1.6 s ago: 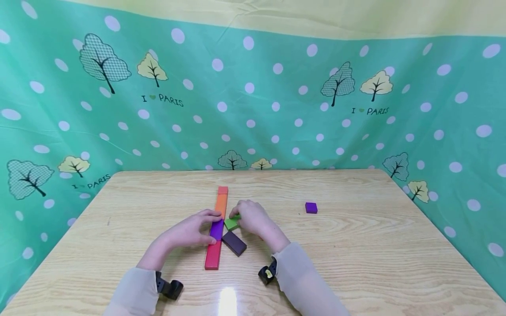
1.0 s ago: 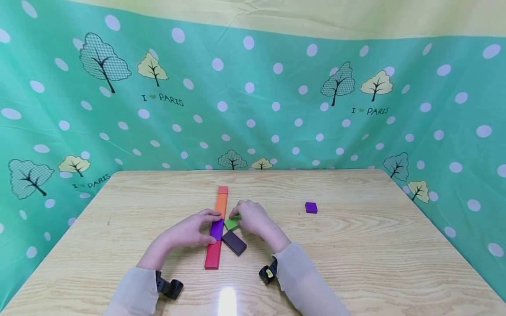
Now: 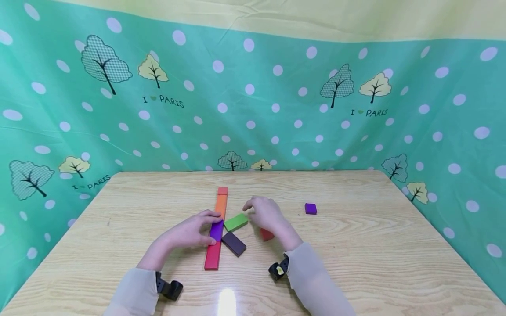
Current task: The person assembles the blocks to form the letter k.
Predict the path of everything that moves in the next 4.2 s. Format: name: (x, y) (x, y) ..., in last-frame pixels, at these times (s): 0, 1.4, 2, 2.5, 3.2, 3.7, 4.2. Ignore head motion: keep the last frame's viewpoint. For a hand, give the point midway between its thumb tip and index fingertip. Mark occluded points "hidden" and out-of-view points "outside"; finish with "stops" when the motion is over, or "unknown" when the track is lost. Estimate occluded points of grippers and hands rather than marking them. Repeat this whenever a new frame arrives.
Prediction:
right hand: (243, 213) (293, 210) (307, 208) (309, 208) (308, 209) (304, 209) (299, 210)

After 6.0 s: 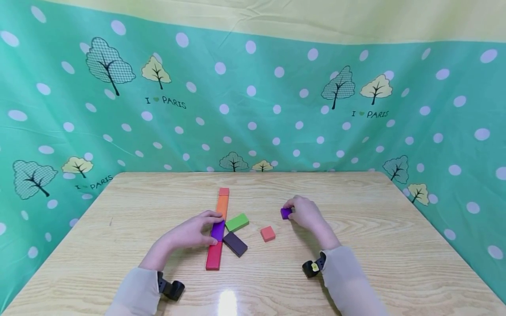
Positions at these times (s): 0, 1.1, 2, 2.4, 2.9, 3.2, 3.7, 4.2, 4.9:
small purple square block: (286, 213) (278, 213) (268, 213) (264, 213) (258, 214) (257, 214) (254, 215) stops
right hand: (284, 214) (275, 214) (265, 214) (261, 214) (255, 215) (254, 215) (251, 215) stops

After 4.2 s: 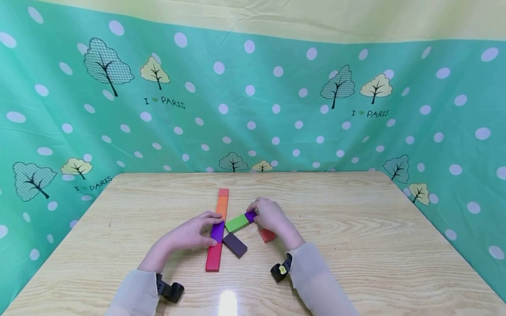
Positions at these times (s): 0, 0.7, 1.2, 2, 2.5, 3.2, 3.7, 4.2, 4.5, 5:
small coral square block: (267, 235) (267, 235) (267, 235) (268, 236) (268, 236) (268, 241) (265, 247) (263, 250) (261, 252) (257, 255)
right hand: (247, 216) (247, 215) (253, 215) (262, 229) (262, 238) (263, 244) (260, 251) (258, 254) (257, 255) (253, 259)

